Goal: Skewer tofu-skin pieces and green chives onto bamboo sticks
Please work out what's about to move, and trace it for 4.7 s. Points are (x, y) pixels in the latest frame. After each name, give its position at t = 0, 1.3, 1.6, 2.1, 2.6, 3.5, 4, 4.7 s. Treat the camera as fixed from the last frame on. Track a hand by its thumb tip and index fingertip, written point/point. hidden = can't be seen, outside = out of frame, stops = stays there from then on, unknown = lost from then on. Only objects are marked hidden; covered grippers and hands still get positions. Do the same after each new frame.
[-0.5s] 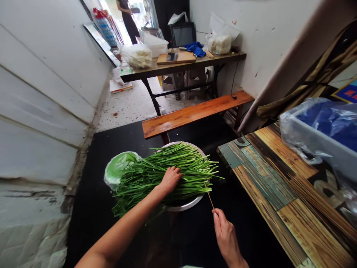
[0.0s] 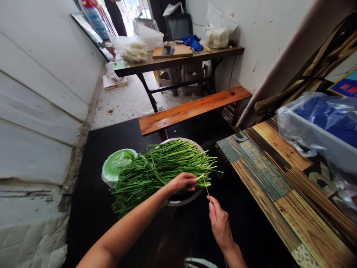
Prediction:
bamboo skewer: (210, 201) (209, 220) (212, 221) (209, 215) (211, 221) (211, 216) (210, 215) (212, 219)
bunch of green chives: (170, 190) (180, 196) (182, 198) stops
left hand: (199, 181)/(198, 183) (204, 188)/(203, 188) (204, 184)/(205, 183) (205, 182)/(204, 186) (207, 197)/(206, 199) (206, 181)/(205, 185) (205, 182)/(204, 186) (204, 178)/(203, 179)
right hand: (212, 205)/(207, 197) (208, 206)/(204, 211) (211, 210)/(206, 214) (210, 210)/(204, 214) stops

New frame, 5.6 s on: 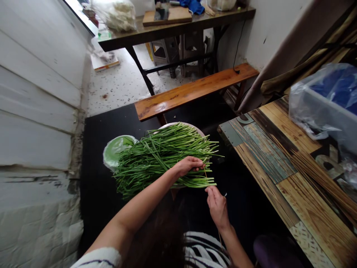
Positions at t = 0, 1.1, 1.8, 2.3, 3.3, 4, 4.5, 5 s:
left hand: (205, 165)/(204, 167) (203, 163)/(204, 162) (206, 162)/(205, 166) (208, 174)/(205, 177) (207, 167)/(204, 169) (206, 166)/(202, 165) (206, 167)/(202, 167) (206, 175)/(204, 175)

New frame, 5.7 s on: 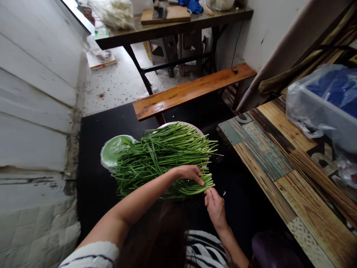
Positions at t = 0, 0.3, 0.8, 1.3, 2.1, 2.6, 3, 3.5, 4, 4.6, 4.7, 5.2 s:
bamboo skewer: (209, 199) (210, 202) (211, 200) (213, 193) (211, 196) (211, 200) (212, 194) (212, 194) (211, 197) (210, 201) (210, 201) (213, 192)
bunch of green chives: (177, 189) (179, 190) (180, 188) (179, 184) (177, 187) (179, 189) (179, 186) (179, 186) (177, 187) (179, 187) (179, 186) (180, 182)
left hand: (205, 186)/(204, 185) (201, 168)/(201, 168) (203, 165)/(203, 165) (204, 160)/(202, 162) (205, 174)/(204, 175) (203, 169)/(203, 170) (206, 161)/(204, 163) (206, 160)/(204, 163) (205, 173)/(204, 175) (196, 169)/(196, 169) (197, 163)/(196, 162) (202, 160)/(199, 159)
right hand: (208, 190)/(204, 196) (209, 195)/(204, 200) (210, 194)/(206, 199) (211, 189)/(207, 194) (210, 190)/(206, 196) (210, 196)/(207, 203) (211, 191)/(208, 197) (211, 191)/(208, 197) (210, 193)/(205, 199) (207, 203)/(204, 209) (208, 202)/(205, 207) (212, 188)/(208, 193)

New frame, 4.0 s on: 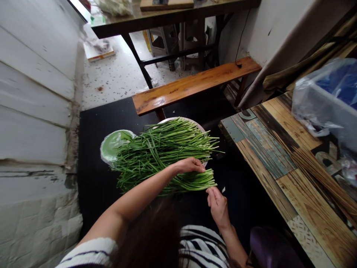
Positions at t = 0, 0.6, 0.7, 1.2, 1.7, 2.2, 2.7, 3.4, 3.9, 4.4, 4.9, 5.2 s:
bamboo skewer: (211, 194) (210, 198) (211, 197) (214, 189) (213, 188) (213, 188) (213, 187) (213, 185) (212, 190) (213, 190) stops
left hand: (205, 171)/(205, 172) (197, 166)/(196, 166) (198, 160)/(196, 159) (203, 157)/(200, 156) (204, 159)/(202, 155) (203, 156)/(202, 154) (202, 154)/(201, 155) (203, 154)/(202, 155) (199, 158)/(200, 158) (205, 152)/(205, 151) (207, 154)/(205, 157) (206, 153)/(204, 156)
right hand: (210, 190)/(205, 195) (207, 200)/(204, 205) (208, 199)/(205, 204) (213, 185)/(209, 190) (212, 185)/(208, 189) (212, 185)/(209, 189) (213, 184)/(208, 188) (212, 183)/(209, 188) (211, 184)/(208, 191) (212, 186)/(209, 192) (213, 185)/(209, 189) (213, 184)/(209, 189)

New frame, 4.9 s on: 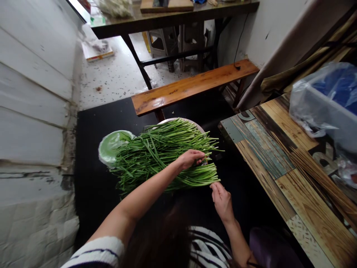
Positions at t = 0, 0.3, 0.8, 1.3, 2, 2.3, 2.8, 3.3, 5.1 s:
bamboo skewer: (214, 188) (214, 188) (214, 188) (214, 189) (214, 191) (215, 190) (214, 189) (214, 184) outside
bunch of green chives: (181, 179) (181, 179) (181, 179) (180, 179) (182, 180) (181, 179) (181, 179) (180, 177) (292, 217)
left hand: (207, 155)/(205, 157) (206, 154)/(204, 156) (206, 154)/(204, 156) (206, 158)/(204, 160) (203, 158)/(203, 158) (208, 157)/(206, 158) (207, 156)/(207, 158) (208, 165)/(207, 164) unknown
right hand: (213, 185)/(209, 189) (213, 185)/(209, 189) (213, 184)/(209, 188) (213, 184)/(209, 189) (213, 187)/(210, 193) (214, 187)/(210, 192) (214, 186)/(210, 190) (214, 182)/(210, 186) outside

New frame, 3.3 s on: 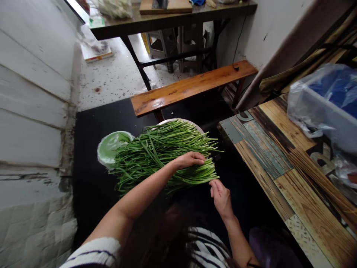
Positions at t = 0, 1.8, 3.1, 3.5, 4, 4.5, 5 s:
bamboo skewer: (214, 185) outside hidden hidden hidden hidden hidden
bunch of green chives: (180, 177) (301, 224) outside stops
bamboo skewer: hidden hidden hidden (310, 174) (239, 188) (235, 194) (233, 205)
right hand: (213, 182)/(209, 187) outside (309, 178)/(309, 185) (310, 180)/(312, 181) (238, 197)/(234, 196) (237, 203)/(232, 203) (238, 214)/(230, 213)

